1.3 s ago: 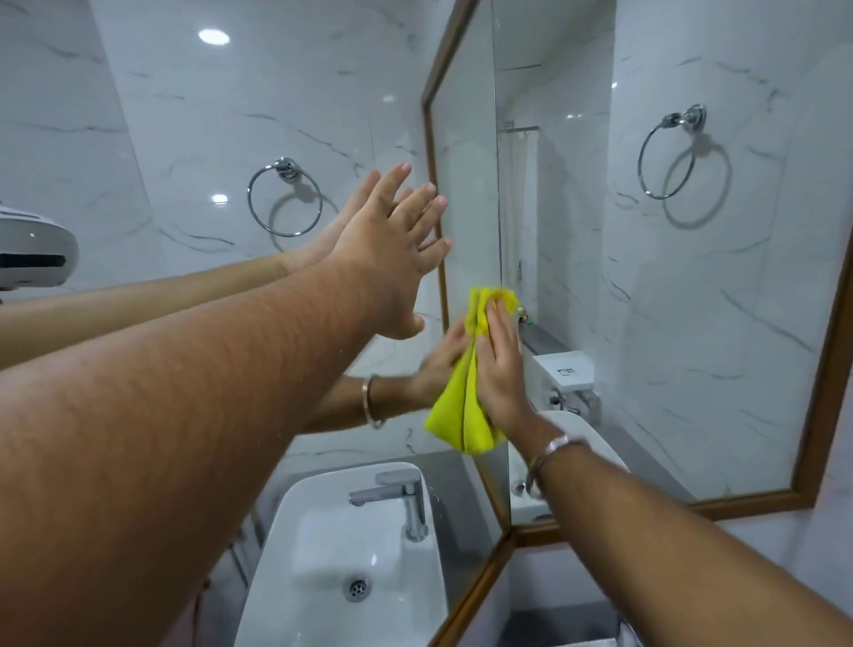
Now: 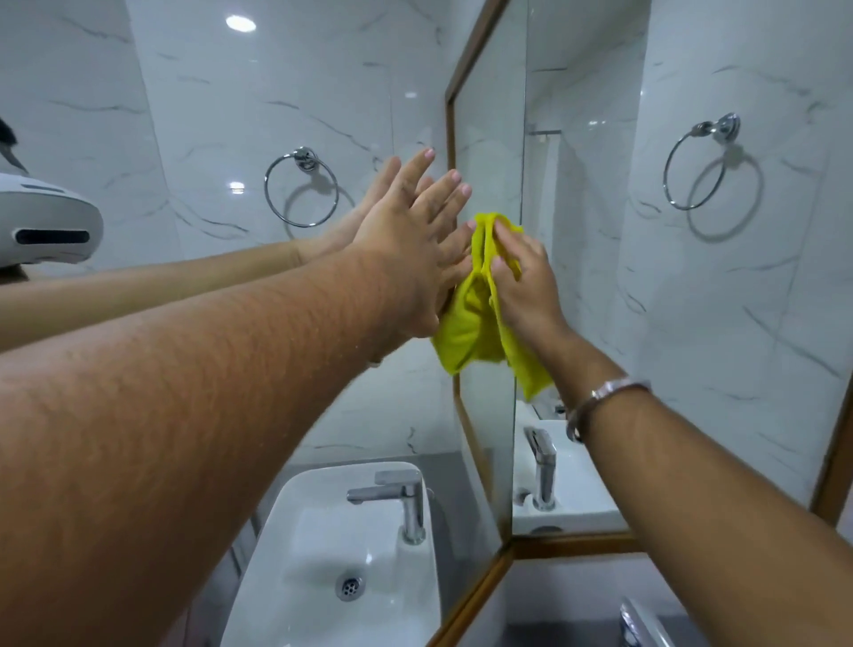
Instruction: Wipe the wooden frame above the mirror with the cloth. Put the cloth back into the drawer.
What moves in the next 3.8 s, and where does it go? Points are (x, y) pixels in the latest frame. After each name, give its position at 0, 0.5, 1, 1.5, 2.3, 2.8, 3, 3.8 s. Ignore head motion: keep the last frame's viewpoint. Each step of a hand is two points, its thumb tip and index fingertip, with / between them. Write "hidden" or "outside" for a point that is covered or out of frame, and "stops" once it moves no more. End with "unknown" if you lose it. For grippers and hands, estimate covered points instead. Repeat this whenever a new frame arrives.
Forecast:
yellow cloth: (507, 317) (484, 602) outside outside hidden hidden hidden hidden
left hand: (461, 301)/(477, 209) (450, 330)/(488, 226) (181, 351)/(170, 174) unknown
right hand: (496, 259)/(496, 223) (495, 550)/(512, 523) outside outside unknown

